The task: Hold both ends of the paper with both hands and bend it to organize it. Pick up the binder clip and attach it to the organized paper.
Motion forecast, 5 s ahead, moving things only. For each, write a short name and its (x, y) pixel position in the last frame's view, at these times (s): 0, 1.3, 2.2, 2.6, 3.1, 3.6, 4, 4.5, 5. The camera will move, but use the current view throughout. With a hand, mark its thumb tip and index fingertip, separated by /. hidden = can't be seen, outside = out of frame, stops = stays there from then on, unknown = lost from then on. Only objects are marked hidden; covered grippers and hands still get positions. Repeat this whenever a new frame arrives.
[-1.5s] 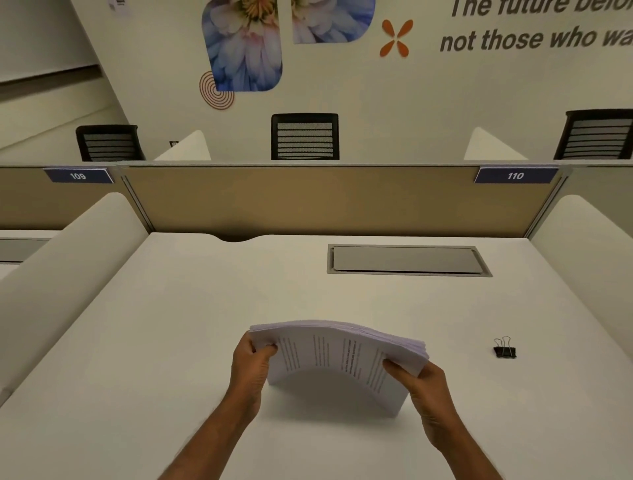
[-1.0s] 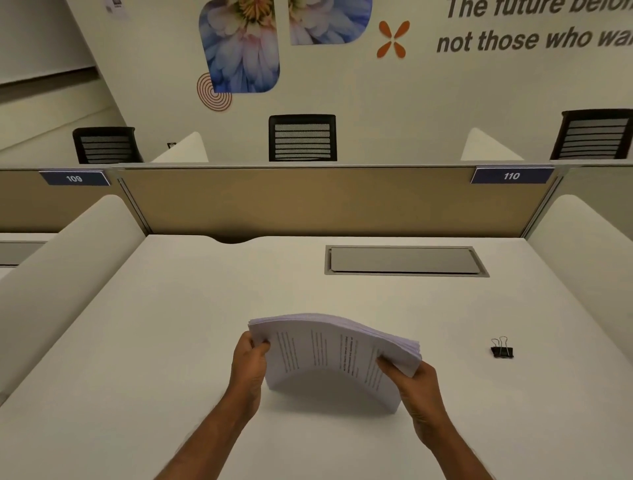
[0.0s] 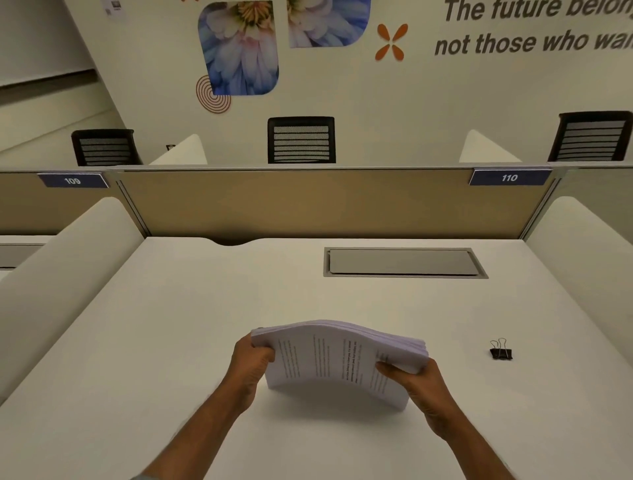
stack of printed white paper: (335, 356) (342, 352) (333, 366) (335, 363) (336, 362) (337, 360) (333, 397) (337, 400) (319, 354)
left hand: (268, 363)/(280, 339) (309, 357)/(308, 336) (307, 362)/(307, 345) (309, 360)/(311, 343) (310, 357)/(313, 340) (301, 306)/(314, 308) (324, 324)/(333, 327) (354, 322)/(358, 331) (351, 299)/(356, 315)
right hand: (377, 363)/(383, 341) (372, 391)/(377, 369) (358, 381)/(353, 369) (360, 373)/(356, 357) (363, 360)/(355, 349) (361, 384)/(358, 367) (430, 355)/(416, 345) (389, 294)/(381, 304) (387, 280)/(380, 294)

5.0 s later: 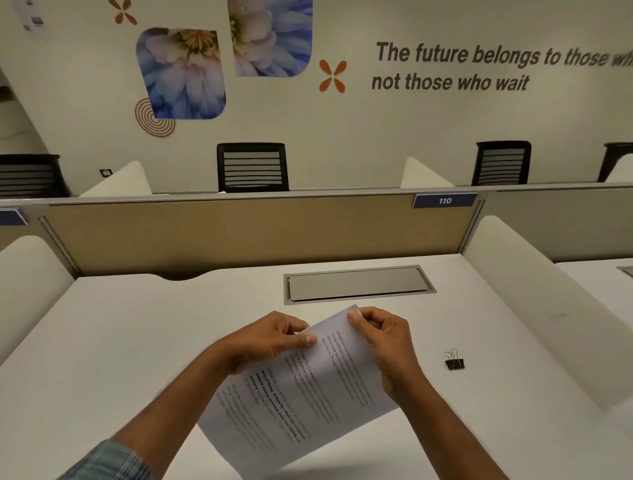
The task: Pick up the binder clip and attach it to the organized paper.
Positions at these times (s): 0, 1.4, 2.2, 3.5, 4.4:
stack of printed white paper: (289, 396) (382, 381) (389, 386) (364, 400) (364, 391)
black binder clip: (455, 363) (455, 363) (443, 324) (401, 328) (401, 332)
left hand: (318, 333)/(323, 348) (396, 330)/(396, 340) (402, 338)/(402, 348) (381, 343)/(380, 348) (381, 334)/(381, 340)
right hand: (350, 310)/(345, 324) (458, 353)/(460, 352) (450, 316)/(448, 319) (395, 318)/(387, 299) (391, 322)/(388, 312)

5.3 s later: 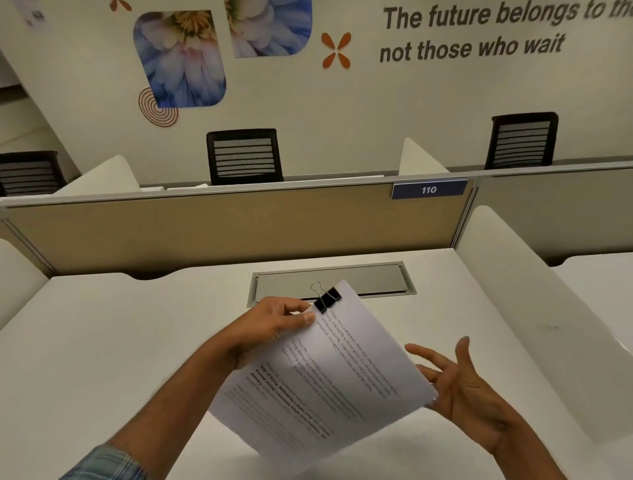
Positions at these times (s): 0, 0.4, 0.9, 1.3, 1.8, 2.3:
stack of printed white paper: (315, 386) (371, 358) (439, 360) (453, 361) stops
black binder clip: (327, 299) (331, 279) (379, 307) (395, 314) stops
left hand: (314, 313)/(321, 318) (332, 300)/(339, 300) (392, 341)/(390, 331) (406, 363)/(397, 339) (410, 359)/(397, 337) (415, 381)/(408, 362)
right hand: (457, 336)/(405, 345) (421, 392)/(413, 385) (485, 363)/(481, 356) (495, 362)/(488, 358) (497, 362)/(501, 353) (497, 373)/(502, 357)

